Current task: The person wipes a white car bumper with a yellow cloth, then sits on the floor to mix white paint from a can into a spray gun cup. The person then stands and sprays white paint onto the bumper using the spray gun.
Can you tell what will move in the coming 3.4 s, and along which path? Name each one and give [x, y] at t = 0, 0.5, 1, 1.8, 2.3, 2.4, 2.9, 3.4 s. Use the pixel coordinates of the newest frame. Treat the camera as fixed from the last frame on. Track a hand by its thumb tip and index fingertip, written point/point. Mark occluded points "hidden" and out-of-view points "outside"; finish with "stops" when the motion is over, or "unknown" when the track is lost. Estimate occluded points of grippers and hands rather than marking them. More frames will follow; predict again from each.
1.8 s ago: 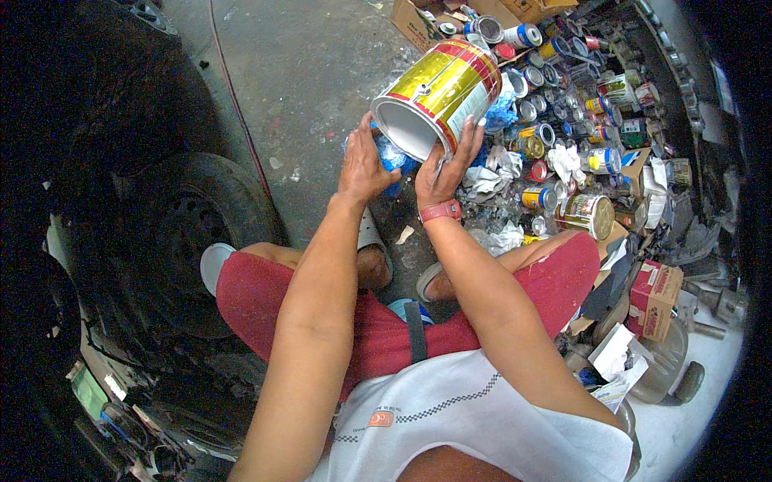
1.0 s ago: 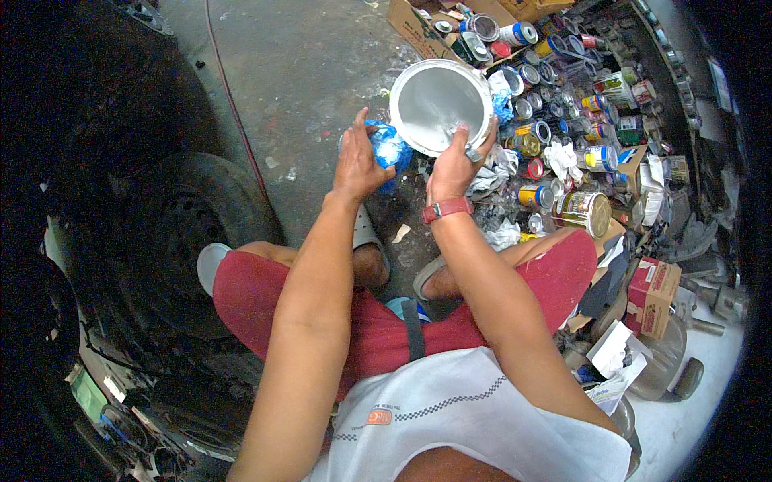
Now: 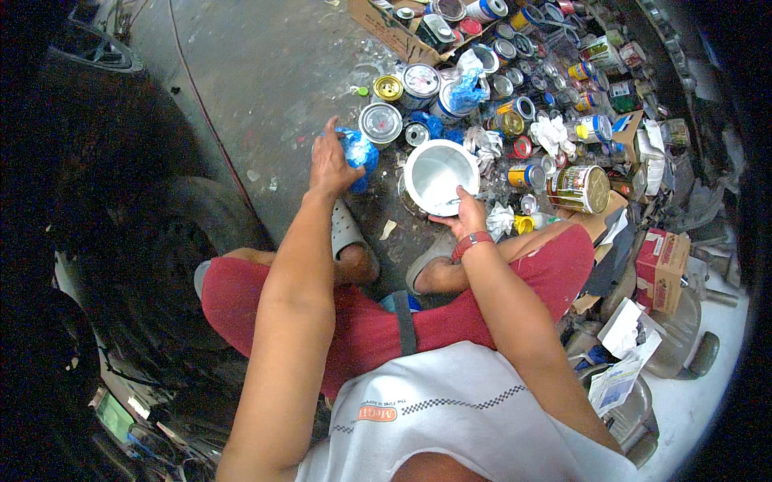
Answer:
blue plastic sheet: [357, 152] [362, 153] [361, 152] [348, 156] [350, 155] [349, 154] [396, 120] [463, 179]
metal spray gun with paint cup: hidden hidden hidden [335, 186] [336, 183] [335, 182] [346, 160] [300, 127]
left hand: [359, 168]/[334, 117] [361, 170]/[337, 120] [361, 170]/[338, 122] [351, 193]/[314, 157] [335, 186]/[314, 164] [334, 187]/[316, 165] [332, 184]/[312, 161] [302, 150]/[288, 132]
right hand: [458, 184]/[451, 185] [444, 186]/[466, 189] [367, 179]/[382, 168] [366, 169]/[373, 165] [361, 168]/[374, 162] [358, 161]/[369, 153] [405, 114]/[409, 100] [472, 171]/[474, 149]

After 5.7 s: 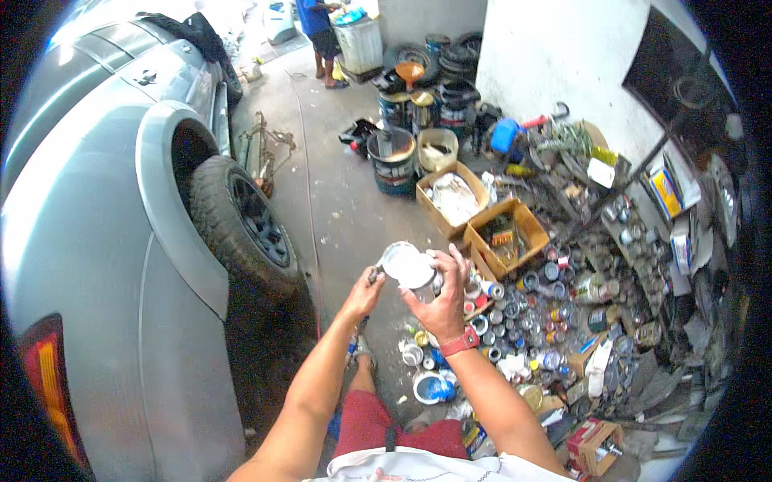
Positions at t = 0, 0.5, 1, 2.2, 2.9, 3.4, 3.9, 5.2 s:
metal spray gun with paint cup: [398, 269] [341, 199] [315, 146] [262, 73] [260, 55] [244, 48] [236, 42] [279, 6]
left hand: [381, 277]/[379, 273] [334, 216]/[332, 214] [310, 167]/[308, 170] [260, 84]/[258, 91] [258, 55]/[257, 60] [243, 48]/[243, 52] [236, 42]/[237, 44] [267, 5]/[276, 8]
right hand: [405, 289]/[434, 263] [346, 206]/[352, 180] [316, 142]/[318, 124] [264, 66]/[263, 60] [280, 15]/[273, 23] [305, 47]/[308, 47] [311, 67]/[319, 69] [273, 9]/[278, 8]

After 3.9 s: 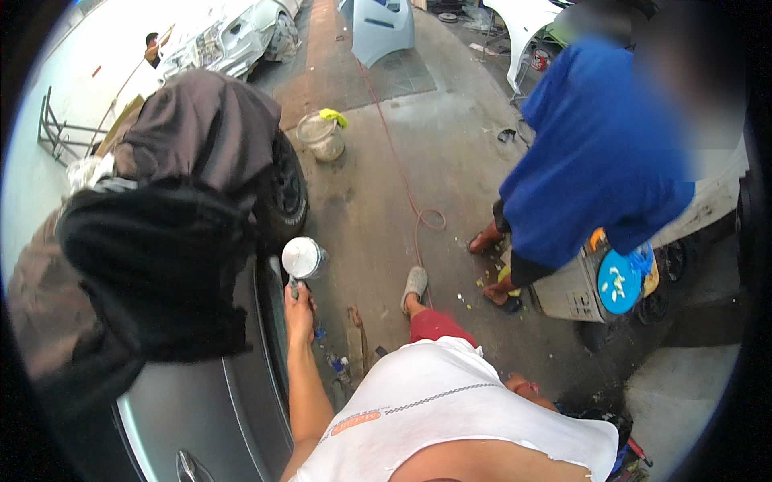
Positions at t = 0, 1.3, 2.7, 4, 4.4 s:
metal spray gun with paint cup: [300, 266] [418, 33] [438, 31] [343, 24] [319, 12]
left hand: [300, 282]/[305, 283] [383, 17]/[409, 34] [369, 126]/[366, 141] [286, 97]/[290, 100] [308, 63]/[306, 69]
right hand: [499, 385]/[508, 376] [399, 35]/[413, 34] [432, 37]/[432, 33] [342, 28]/[344, 29] [316, 14]/[319, 18]

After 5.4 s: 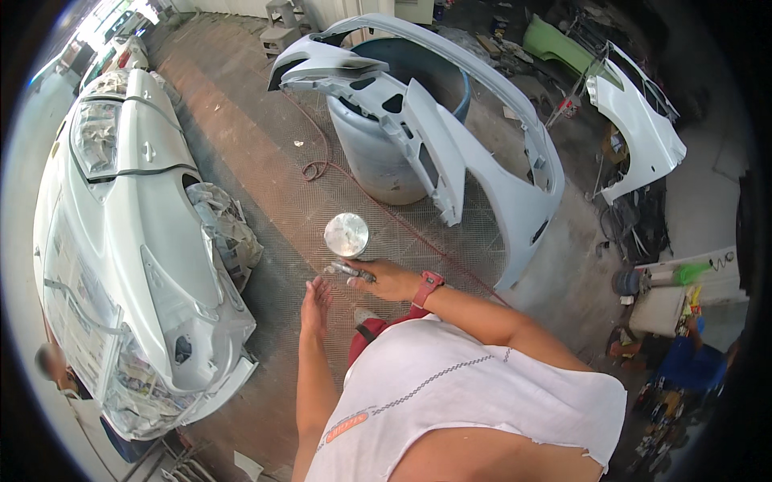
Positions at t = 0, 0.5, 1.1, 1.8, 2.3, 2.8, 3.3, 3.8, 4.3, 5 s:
metal spray gun with paint cup: [345, 249] [311, 184] [312, 120] [457, 173] [522, 249] [532, 285] [516, 313] [534, 290] [540, 284] [495, 326]
left hand: [307, 282]/[321, 278] [305, 254]/[317, 256] [318, 196]/[318, 196] [426, 142]/[441, 119] [484, 204]/[508, 180] [494, 246]/[516, 238] [483, 273]/[498, 272] [534, 229]/[539, 215] [537, 211]/[544, 200] [515, 272]/[520, 263]
right hand: [350, 283]/[341, 260] [301, 214]/[305, 196] [301, 140]/[308, 133] [426, 169]/[446, 164] [500, 238]/[516, 234] [518, 279]/[528, 270] [504, 304]/[515, 302] [523, 284]/[530, 281] [531, 279]/[534, 278] [487, 312]/[491, 316]

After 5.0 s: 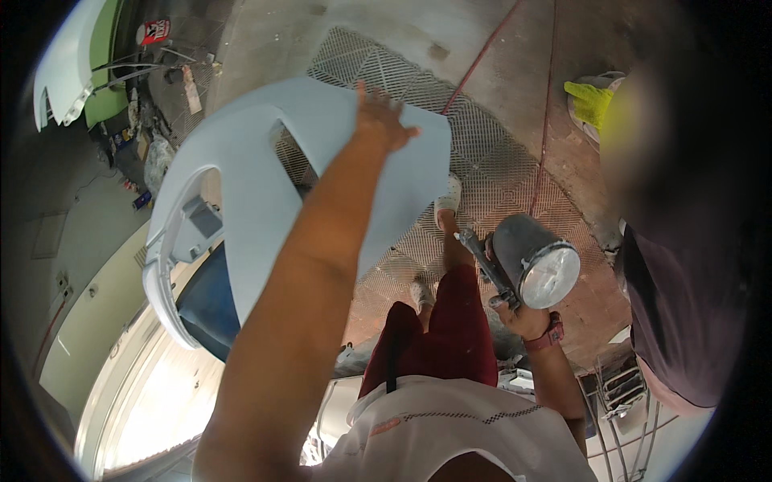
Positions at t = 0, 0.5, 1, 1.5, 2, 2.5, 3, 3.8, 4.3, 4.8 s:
metal spray gun with paint cup: [519, 265] [507, 290] [382, 460] [289, 461] [258, 435] [257, 435] [265, 438] [255, 415] [245, 412] [265, 410]
left hand: [417, 130]/[398, 103] [441, 244]/[449, 217] [399, 410]/[371, 395] [290, 421]/[268, 418] [275, 396]/[262, 393] [267, 397]/[249, 388] [257, 378]/[271, 368] [240, 366]/[237, 354] [211, 345]/[210, 332] [260, 331]/[272, 323]
right hand: [486, 303]/[497, 277] [472, 328]/[478, 295] [382, 466]/[370, 434] [307, 468]/[295, 451] [279, 446]/[266, 431] [268, 441]/[264, 427] [274, 442]/[279, 433] [262, 420]/[259, 408] [249, 418]/[252, 403] [270, 416]/[266, 403]

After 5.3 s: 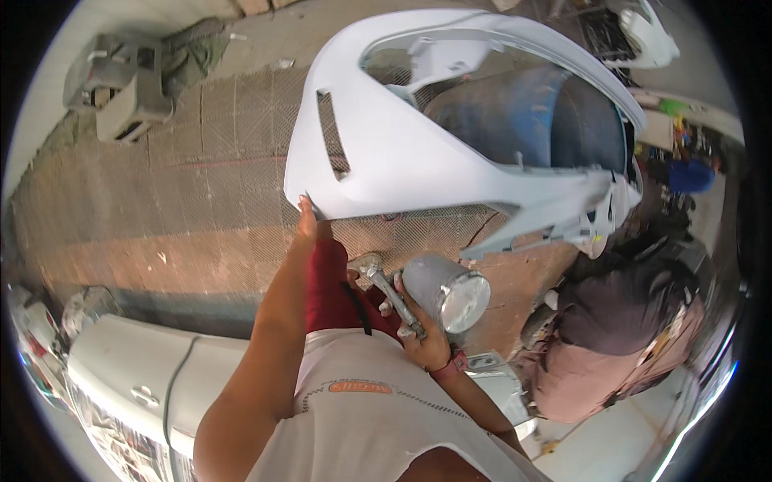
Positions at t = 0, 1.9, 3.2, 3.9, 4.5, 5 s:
metal spray gun with paint cup: [425, 296] [480, 327] [613, 275] [603, 252] [621, 252] [612, 228]
left hand: [300, 194]/[312, 197] [424, 351]/[431, 342] [380, 280]/[376, 265] [431, 285]/[430, 274] [554, 299]/[558, 290] [549, 281]/[552, 270]
right hand: [404, 325]/[398, 282] [460, 352]/[448, 322] [607, 275]/[579, 266] [591, 271]/[558, 263] [608, 259]/[578, 248] [602, 239]/[566, 246]

